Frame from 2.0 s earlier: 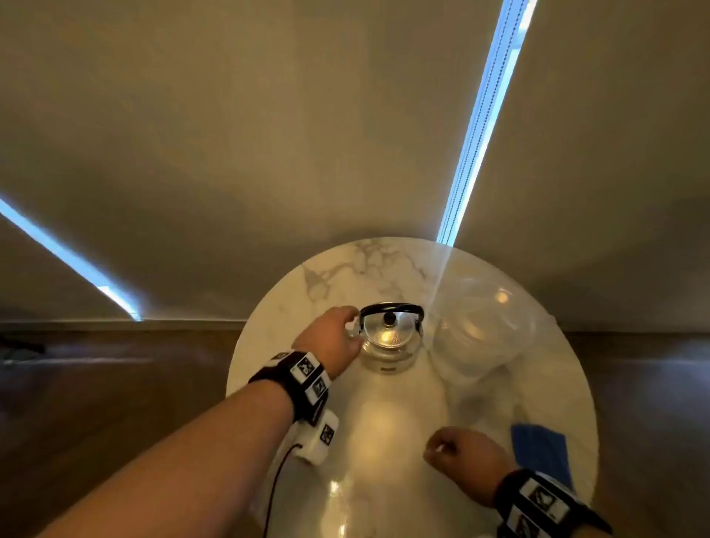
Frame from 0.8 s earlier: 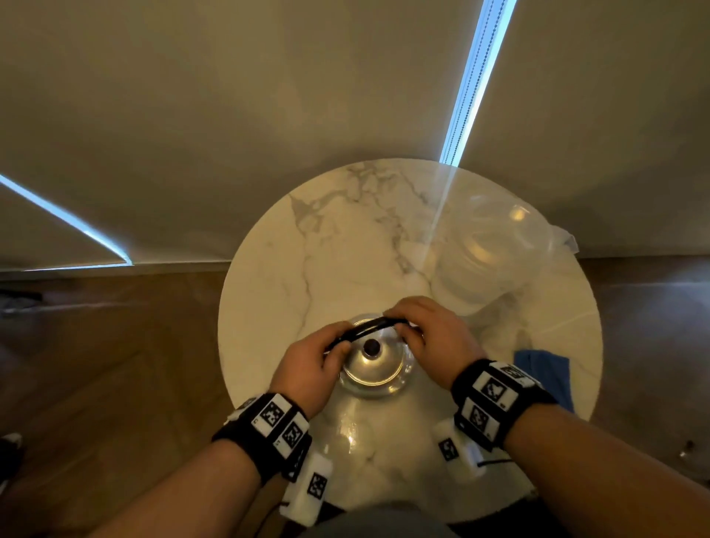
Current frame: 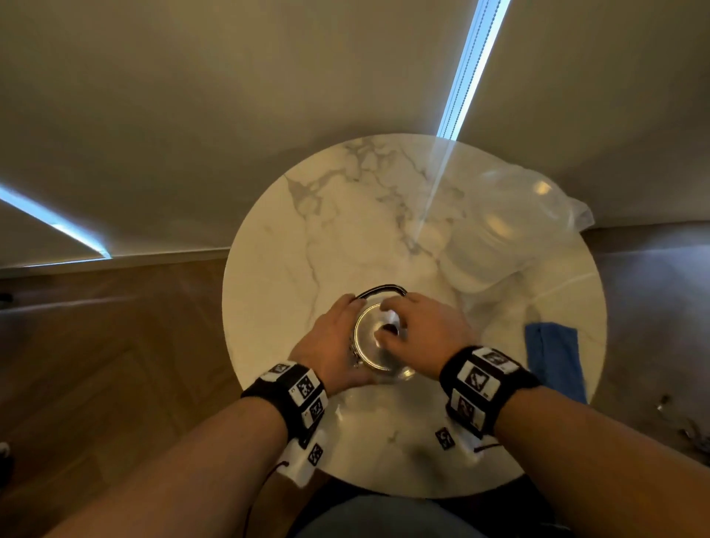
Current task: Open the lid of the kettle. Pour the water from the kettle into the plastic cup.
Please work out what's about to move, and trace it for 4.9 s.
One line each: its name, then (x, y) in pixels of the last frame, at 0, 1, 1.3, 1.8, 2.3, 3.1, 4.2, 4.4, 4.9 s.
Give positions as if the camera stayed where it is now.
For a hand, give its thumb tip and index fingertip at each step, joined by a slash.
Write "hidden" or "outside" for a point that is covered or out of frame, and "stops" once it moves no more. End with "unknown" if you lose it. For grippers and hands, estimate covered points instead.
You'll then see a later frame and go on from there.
small steel kettle with black handle: (383, 336) (390, 320) (388, 320) (396, 320) (385, 319) stops
round steel kettle lid with black knob: (384, 333) (446, 378) stops
clear plastic pitcher: (507, 226) (507, 226) (507, 226) (504, 228) (511, 248) (510, 274) (482, 359) stops
left hand: (392, 379)/(374, 306) (389, 354)/(366, 293) (388, 353)/(363, 289) (406, 351)/(385, 303) (442, 312)/(439, 285) (538, 294)/(492, 259) (436, 346)/(432, 338) (438, 347)/(426, 339) (381, 411)/(374, 395)
right hand: (382, 327)/(381, 310) (448, 380)/(448, 372) (445, 374)/(444, 363) (567, 180)/(565, 176) (577, 245)/(577, 264) (632, 278)/(600, 318) (515, 318)/(532, 358) (509, 316)/(523, 355) (501, 308)/(520, 344)

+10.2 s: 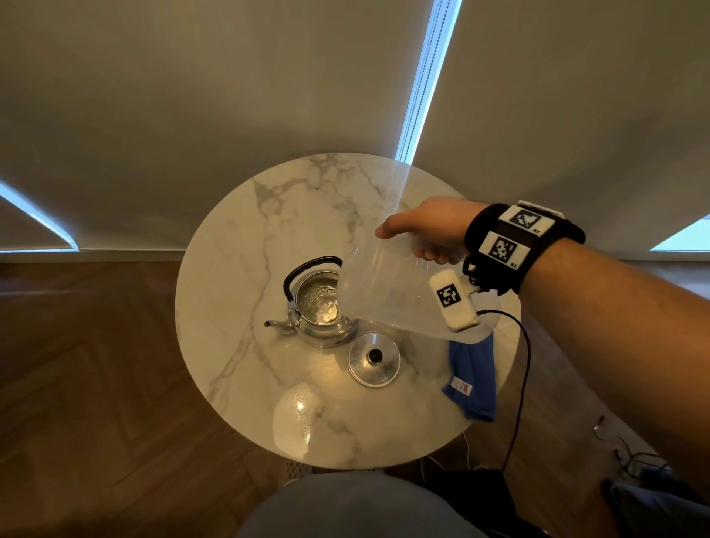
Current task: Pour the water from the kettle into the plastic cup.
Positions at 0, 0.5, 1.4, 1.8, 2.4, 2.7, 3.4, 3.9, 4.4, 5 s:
clear plastic pitcher: hidden hidden hidden hidden hidden hidden hidden (400, 301) (416, 250) (424, 243)

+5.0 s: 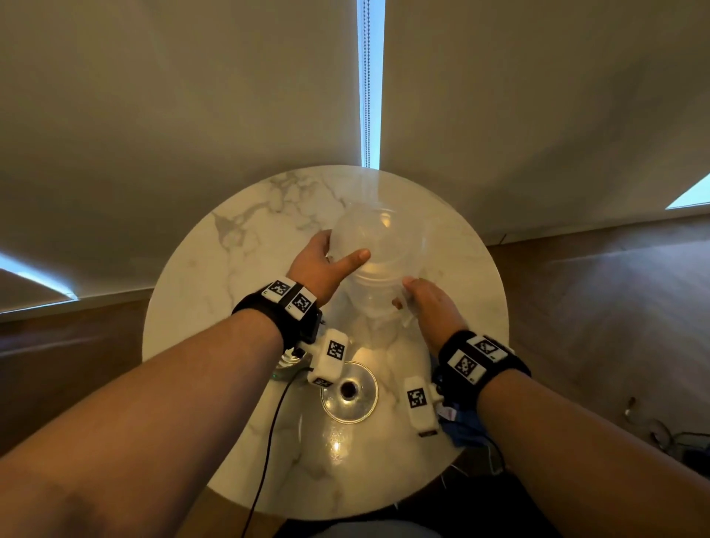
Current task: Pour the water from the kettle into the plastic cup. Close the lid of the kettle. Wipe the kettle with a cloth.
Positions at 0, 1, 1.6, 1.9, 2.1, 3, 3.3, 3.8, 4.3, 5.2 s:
small steel kettle with black handle: (291, 359) (291, 359) (281, 339) (285, 338) stops
round steel kettle lid with black knob: (349, 393) (339, 387) (280, 334) stops
blue cloth: (460, 419) (460, 419) (460, 419) (460, 419) (460, 419) (453, 376) (448, 382) (333, 417) (316, 392) (307, 339)
left hand: (369, 250)/(344, 234) (226, 419)/(229, 400) (265, 365)/(257, 315) (263, 362)/(264, 325) (262, 362)/(265, 328) (297, 427)/(302, 419) (353, 430)/(361, 421) (306, 380)/(322, 367) (281, 364)/(300, 357) (261, 363)/(263, 326)
right hand: (406, 275)/(399, 300) (333, 391)/(331, 386) (276, 336)/(278, 331) (278, 336)/(282, 338) (278, 339)/(281, 337) (469, 379)/(481, 381) (449, 379)/(458, 381) (355, 413)/(338, 395) (305, 361)/(298, 371) (315, 373)/(299, 333)

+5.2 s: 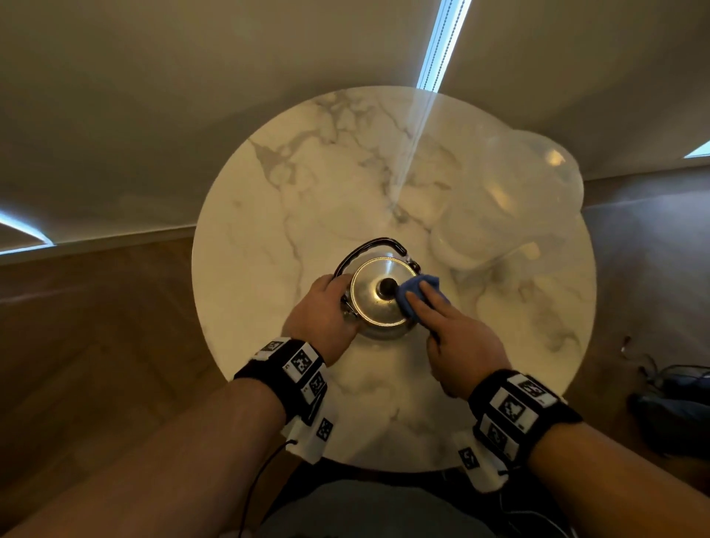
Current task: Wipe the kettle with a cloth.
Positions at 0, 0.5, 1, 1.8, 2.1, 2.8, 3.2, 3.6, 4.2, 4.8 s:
blue cloth: (417, 294) (417, 307) (370, 269) (375, 301) (403, 316) (416, 308) (426, 327) (438, 314) (428, 319) (397, 329)
left hand: (362, 321)/(356, 280) (359, 318)/(356, 282) (362, 317)/(357, 284) (357, 307)/(360, 290) (361, 320)/(360, 290) (362, 318)/(356, 284) (368, 310)/(335, 242) (364, 312)/(350, 249) (364, 311)/(348, 252) (360, 298)/(347, 256)
right hand: (431, 332)/(408, 287) (415, 288)/(392, 272) (363, 293)/(371, 292) (379, 342)/(356, 285) (419, 361)/(391, 302) (426, 338)/(404, 287) (426, 307)/(425, 273) (431, 281)/(422, 264) (417, 339)/(416, 297) (379, 373)/(360, 336)

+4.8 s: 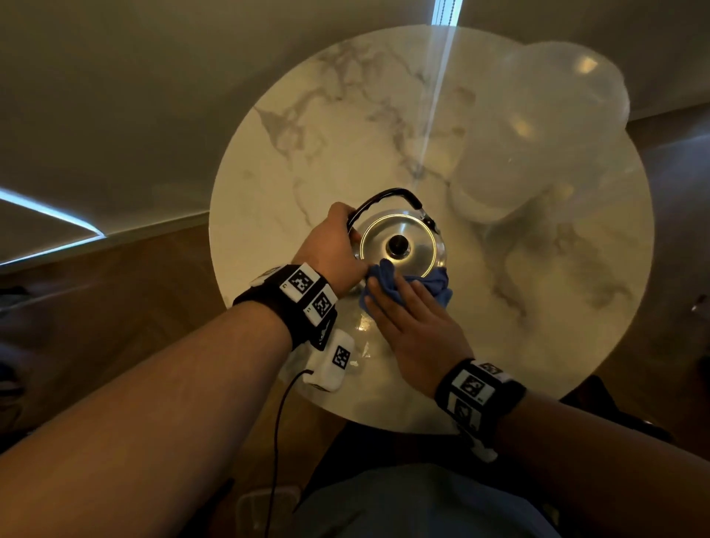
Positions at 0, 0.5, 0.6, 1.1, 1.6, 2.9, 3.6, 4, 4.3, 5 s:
small steel kettle with black handle: (399, 253) (399, 254) (399, 254) (398, 255) (398, 256) (401, 257) (415, 261) (424, 269) (420, 289) (412, 285)
round steel kettle lid with black knob: (398, 247) (398, 247) (398, 247) (398, 247) (398, 247) (398, 247) (413, 257) (419, 264) (414, 285) (410, 283)
blue cloth: (407, 287) (409, 292) (415, 295) (385, 303) (361, 348) (439, 283) (440, 323) (478, 321) (483, 329) (441, 324)
left hand: (370, 258)/(354, 216) (373, 264)/(353, 216) (373, 265)/(353, 217) (374, 263)/(353, 220) (373, 264)/(353, 220) (378, 265)/(360, 229) (417, 226)/(413, 209) (406, 263)/(428, 260) (395, 281)/(426, 284) (410, 252)/(383, 282)
right hand: (394, 336)/(372, 299) (403, 332)/(384, 312) (406, 335)/(385, 311) (377, 341)/(369, 317) (361, 336)/(349, 290) (458, 254)/(441, 259) (453, 300)/(439, 302) (496, 301)/(477, 303) (496, 312)/(474, 318) (440, 311)/(436, 274)

